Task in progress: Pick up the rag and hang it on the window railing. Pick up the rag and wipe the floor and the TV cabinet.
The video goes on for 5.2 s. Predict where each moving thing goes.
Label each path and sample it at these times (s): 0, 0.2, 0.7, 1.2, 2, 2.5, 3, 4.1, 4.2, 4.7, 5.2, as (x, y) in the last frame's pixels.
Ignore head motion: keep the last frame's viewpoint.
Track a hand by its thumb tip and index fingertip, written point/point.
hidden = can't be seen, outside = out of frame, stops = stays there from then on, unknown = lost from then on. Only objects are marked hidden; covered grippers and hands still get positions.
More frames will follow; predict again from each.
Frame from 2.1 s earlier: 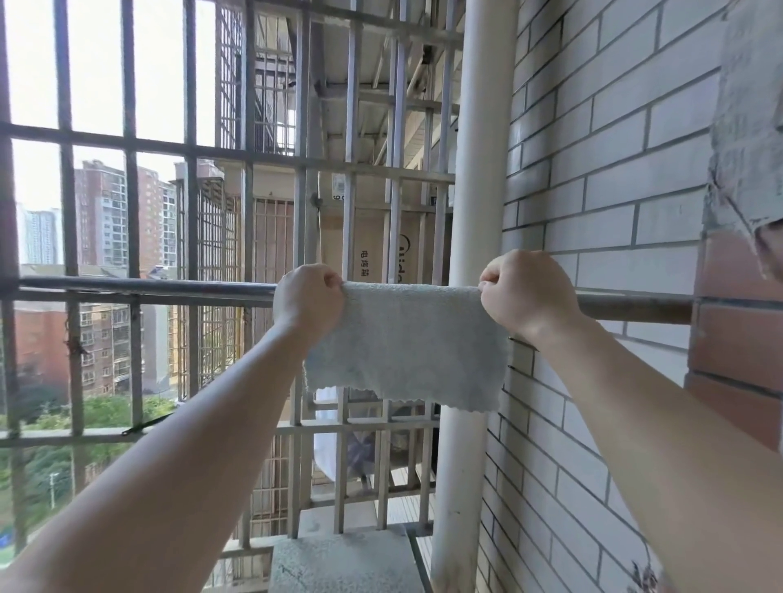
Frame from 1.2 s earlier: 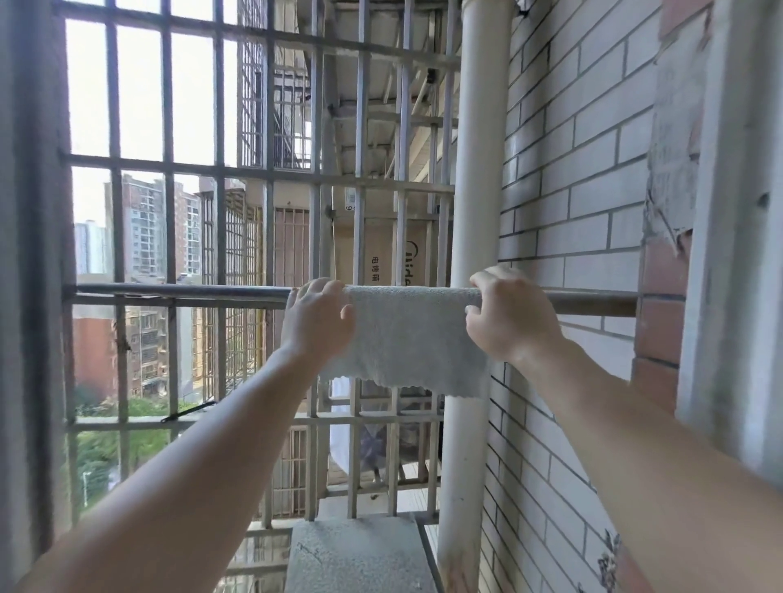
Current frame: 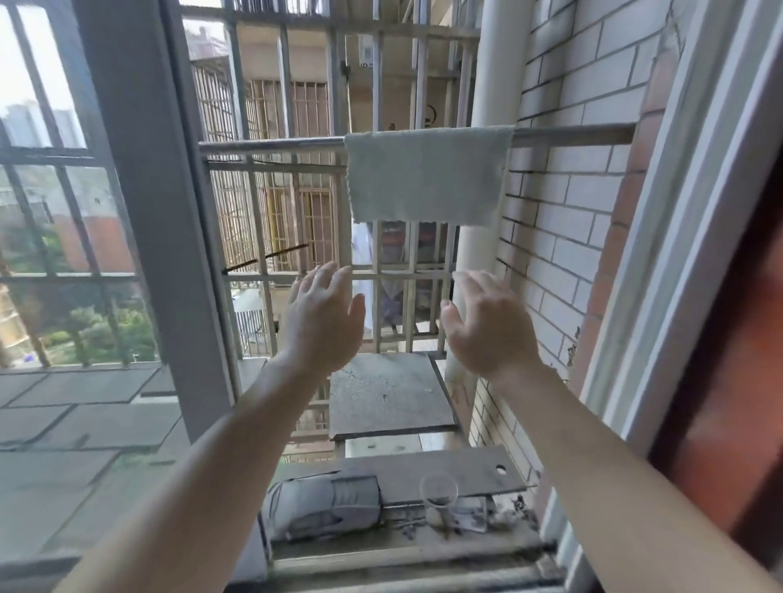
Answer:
left hand: (358, 292)/(345, 267) (365, 329)/(353, 303) (384, 423)/(366, 391) (322, 513)/(309, 475) outside unknown
right hand: (452, 303)/(459, 279) (455, 335)/(461, 308) (493, 421)/(490, 403) (463, 496)/(457, 454) outside outside unknown

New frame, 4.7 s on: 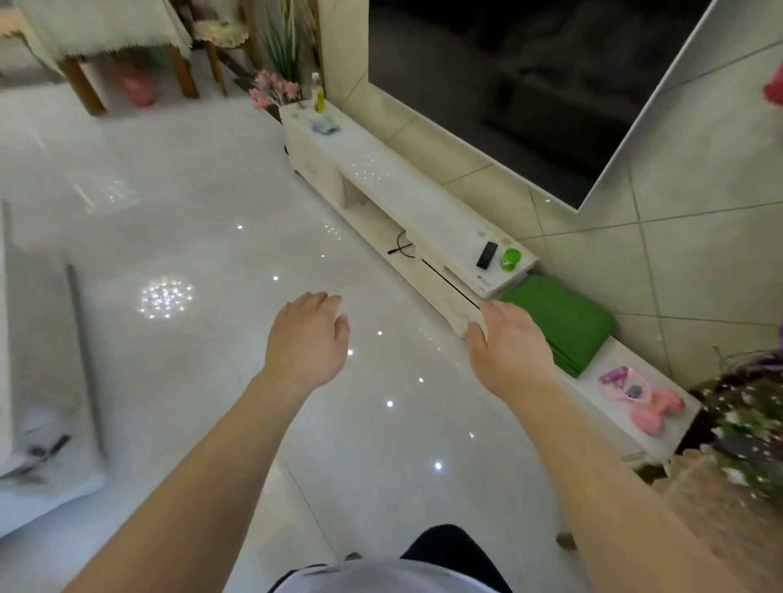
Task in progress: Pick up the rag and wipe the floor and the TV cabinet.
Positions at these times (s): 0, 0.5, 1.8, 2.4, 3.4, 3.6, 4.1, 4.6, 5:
left hand: (338, 316)/(333, 307) (321, 226)/(316, 224) (283, 97)/(283, 96) (270, 61)/(269, 62) (289, 44)/(290, 44) (298, 51)/(300, 51) (320, 89)/(323, 90) (325, 125)/(332, 122) (323, 131)/(331, 128)
right hand: (477, 324)/(485, 308) (438, 224)/(442, 238) (352, 96)/(358, 101) (327, 57)/(334, 62) (325, 47)/(332, 53) (328, 55)/(336, 61) (337, 92)/(344, 97) (344, 123)/(349, 128) (345, 128)/(349, 133)

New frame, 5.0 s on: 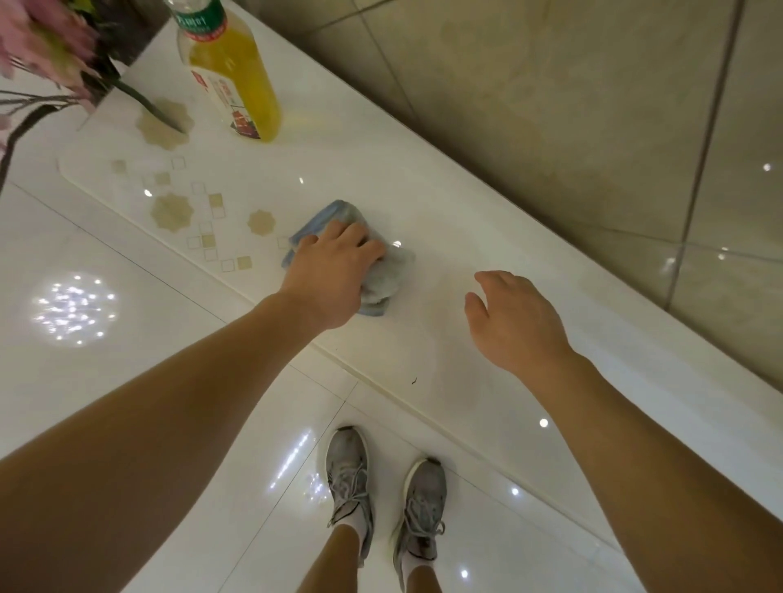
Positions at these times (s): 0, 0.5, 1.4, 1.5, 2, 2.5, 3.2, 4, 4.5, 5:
folded grey rag with blue trim: (352, 258) (351, 279) (105, 444) (61, 461) (1, 453) (103, 359) (160, 313) (168, 312) (181, 322) (184, 317)
left hand: (352, 287)/(376, 257) (350, 298)/(363, 272) (78, 479)/(66, 443) (34, 497)/(16, 464) outside (92, 374)/(82, 363) (156, 314)/(151, 308) (154, 301)/(149, 287) (163, 309)/(159, 296) (161, 309)/(155, 297)
right hand: (474, 294)/(481, 283) (485, 304)/(488, 290) (218, 407)/(240, 373) (169, 419)/(196, 387) (56, 398)/(88, 374) (134, 319)/(149, 309) (182, 291)/(177, 278) (200, 281)/(175, 274) stops

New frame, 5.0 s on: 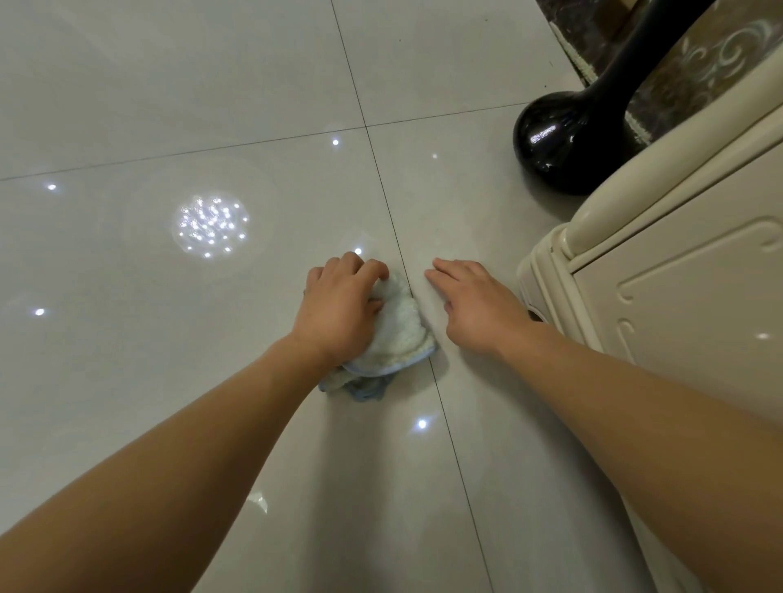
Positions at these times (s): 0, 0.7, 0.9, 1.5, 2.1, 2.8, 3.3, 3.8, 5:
folded grey rag with blue trim: (382, 333) (368, 322) (365, 323) (359, 346) (359, 345) (359, 349) (367, 324) (336, 325) outside
left hand: (372, 297)/(382, 274) (396, 372)/(398, 315) (383, 351)/(386, 315) (378, 390)/(384, 357) (400, 383)/(401, 374) (400, 363)/(403, 326) (412, 317)/(397, 270) (376, 322)/(369, 277) outside
right hand: (452, 303)/(429, 263) (451, 302)/(428, 264) (451, 301)/(428, 263) (452, 299)/(429, 264) (453, 299)/(429, 263) (452, 299)/(429, 264) (450, 303)/(428, 261) (430, 305)/(418, 265) (66, 397)/(47, 355)

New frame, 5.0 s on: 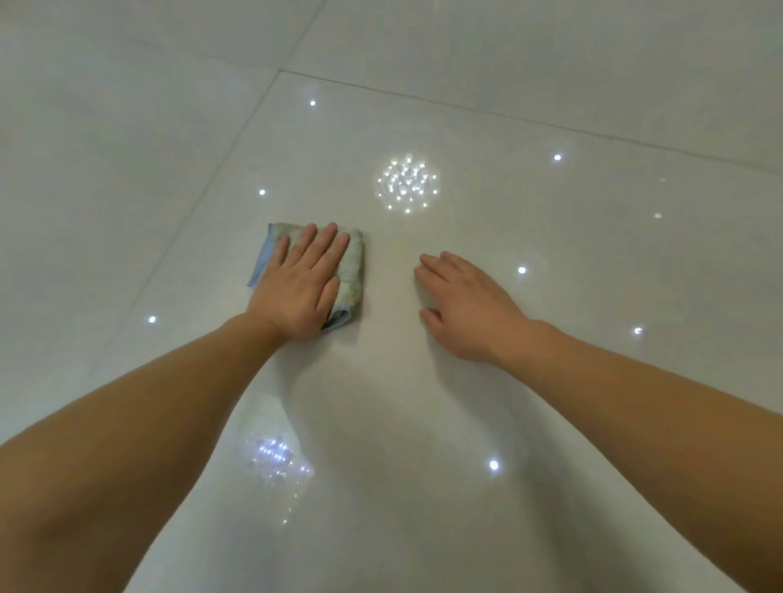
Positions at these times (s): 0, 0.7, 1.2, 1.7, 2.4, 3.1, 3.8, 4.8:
folded grey rag with blue trim: (308, 275) (267, 353) (392, 406) (599, 466) (722, 526) (742, 525) (750, 576) outside
left hand: (335, 277)/(341, 237) (299, 369)/(306, 314) (441, 432)/(443, 364) (662, 512)/(667, 434) outside outside outside outside
right hand: (423, 305)/(419, 262) (450, 333)/(435, 289) (544, 355)/(524, 314) (717, 399)/(690, 349) outside outside outside outside

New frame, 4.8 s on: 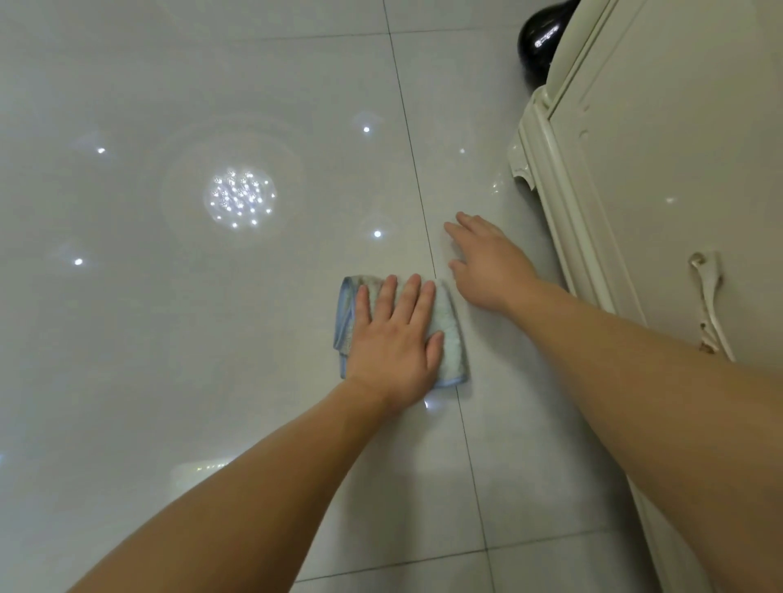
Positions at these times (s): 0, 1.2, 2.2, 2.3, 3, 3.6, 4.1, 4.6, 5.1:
folded grey rag with blue trim: (400, 331) (24, 374) outside outside (84, 492) (320, 448) (432, 435) (437, 429) (438, 428)
left hand: (438, 330)/(425, 280) (55, 368)/(69, 317) outside outside (135, 482)/(138, 407) (371, 449)/(357, 380) (483, 445)/(470, 373) (486, 440)/(470, 368) (486, 440)/(474, 367)
right hand: (454, 258)/(450, 218) (147, 388)/(140, 318) (153, 387)/(143, 323) (151, 388)/(141, 321) (222, 372)/(202, 317) (382, 358)/(357, 300) (464, 366)/(444, 303) (470, 365)/(447, 306) (472, 364)/(448, 305)

